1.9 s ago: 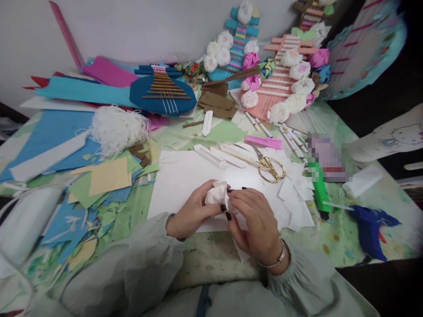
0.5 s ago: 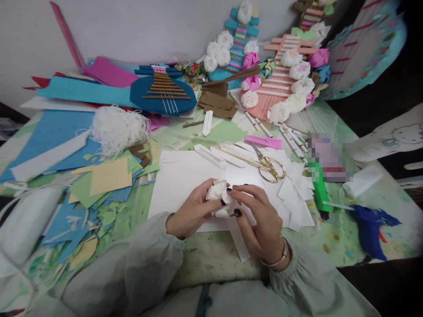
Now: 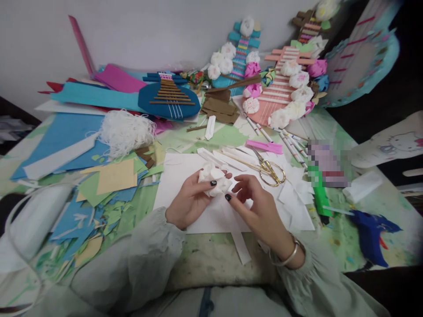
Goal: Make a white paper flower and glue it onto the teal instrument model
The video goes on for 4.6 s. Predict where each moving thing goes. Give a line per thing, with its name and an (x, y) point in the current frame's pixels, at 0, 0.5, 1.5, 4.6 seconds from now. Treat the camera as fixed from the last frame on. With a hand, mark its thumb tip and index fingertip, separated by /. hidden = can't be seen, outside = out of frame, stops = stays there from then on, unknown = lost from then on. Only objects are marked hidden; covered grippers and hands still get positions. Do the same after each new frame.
blue hot glue gun: (371, 231) (371, 231) (371, 231) (273, 230)
left hand: (217, 183)/(221, 169) (217, 180)/(214, 164) (226, 191)/(230, 180) (198, 168)/(220, 164)
right hand: (231, 196)/(235, 181) (225, 180)/(227, 165) (235, 179)/(227, 169) (268, 245)/(262, 236)

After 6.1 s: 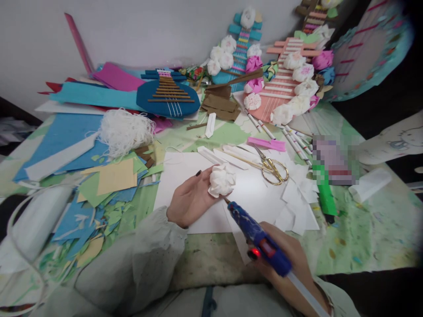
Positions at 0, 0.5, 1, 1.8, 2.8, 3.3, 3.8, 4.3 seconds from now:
white paper flower: (222, 180) (216, 181) (217, 182) (223, 189) (223, 184) stops
blue hot glue gun: (259, 240) (313, 234) (360, 229) stops
left hand: (203, 171)/(222, 165) (215, 182)/(220, 170) (215, 180)/(219, 170) (225, 187)/(226, 173) (229, 203)/(222, 168) (229, 202)/(223, 169) (230, 203)/(221, 169) (217, 188)/(219, 170)

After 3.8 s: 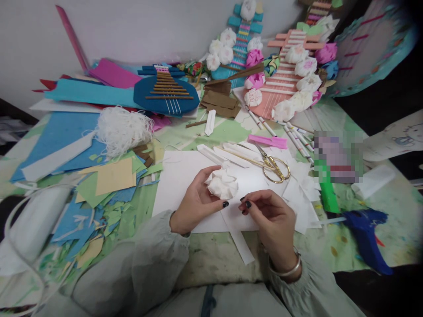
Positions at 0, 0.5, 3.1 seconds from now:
white paper flower: (223, 185) (223, 185) (222, 195)
left hand: (231, 202)/(221, 168) (218, 188)/(220, 168) (220, 178)/(225, 179)

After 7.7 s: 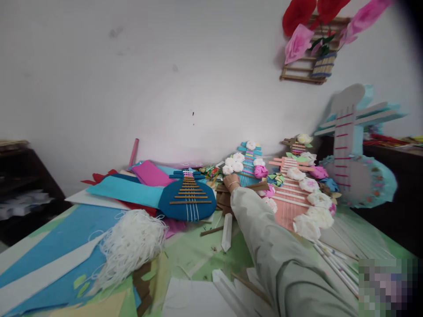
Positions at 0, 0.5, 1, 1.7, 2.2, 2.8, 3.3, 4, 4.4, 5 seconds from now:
white paper flower: hidden hidden hidden outside outside outside (221, 269) (224, 266) (225, 273) (226, 275)
teal instrument model with paper flowers: (247, 170) (243, 166) (210, 191) (194, 247) stops
right hand: (222, 185)/(224, 181) (222, 176)/(223, 170) (180, 238)/(183, 238) (176, 306)/(174, 300) outside outside/(245, 304) (218, 282)/(222, 251) (219, 284)/(231, 253) (240, 273)/(236, 270) outside

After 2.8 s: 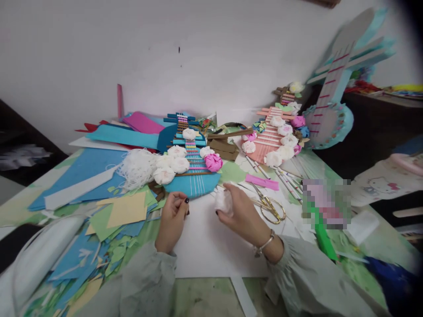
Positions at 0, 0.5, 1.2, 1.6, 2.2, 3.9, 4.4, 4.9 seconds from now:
white paper flower: (223, 202) (209, 180) (211, 180) (211, 179) (212, 181) (212, 181) (215, 234) (219, 232)
blue hot glue gun: (393, 277) (393, 277) (393, 277) (393, 277) (393, 277) hidden hidden (329, 239)
teal instrument model with paper flowers: (193, 169) (193, 169) (193, 169) (193, 169) (193, 169) (191, 175) (197, 213) (202, 200)
left hand: (190, 199)/(186, 198) (193, 200)/(188, 200) (183, 194)/(180, 192) (187, 194)/(187, 198) (205, 216)/(200, 225) (178, 193)/(175, 192) (173, 235)/(166, 236) (232, 252)/(214, 221)
right hand: (220, 209)/(221, 186) (206, 185)/(210, 170) (207, 186)/(215, 171) (219, 174)/(217, 172) (203, 218)/(199, 224) unknown

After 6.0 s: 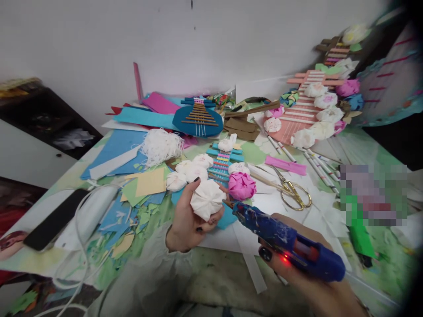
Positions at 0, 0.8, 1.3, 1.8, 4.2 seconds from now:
blue hot glue gun: (286, 241) (275, 240) (283, 239) (276, 249) (276, 251)
left hand: (204, 180)/(224, 190) (209, 187)/(225, 193) (205, 185)/(218, 195) (205, 183)/(212, 191) (209, 190)/(216, 198)
right hand: (263, 243)/(267, 249) (256, 240)/(276, 254) (262, 242)/(283, 258) (261, 252)/(279, 266) (260, 256)/(275, 265)

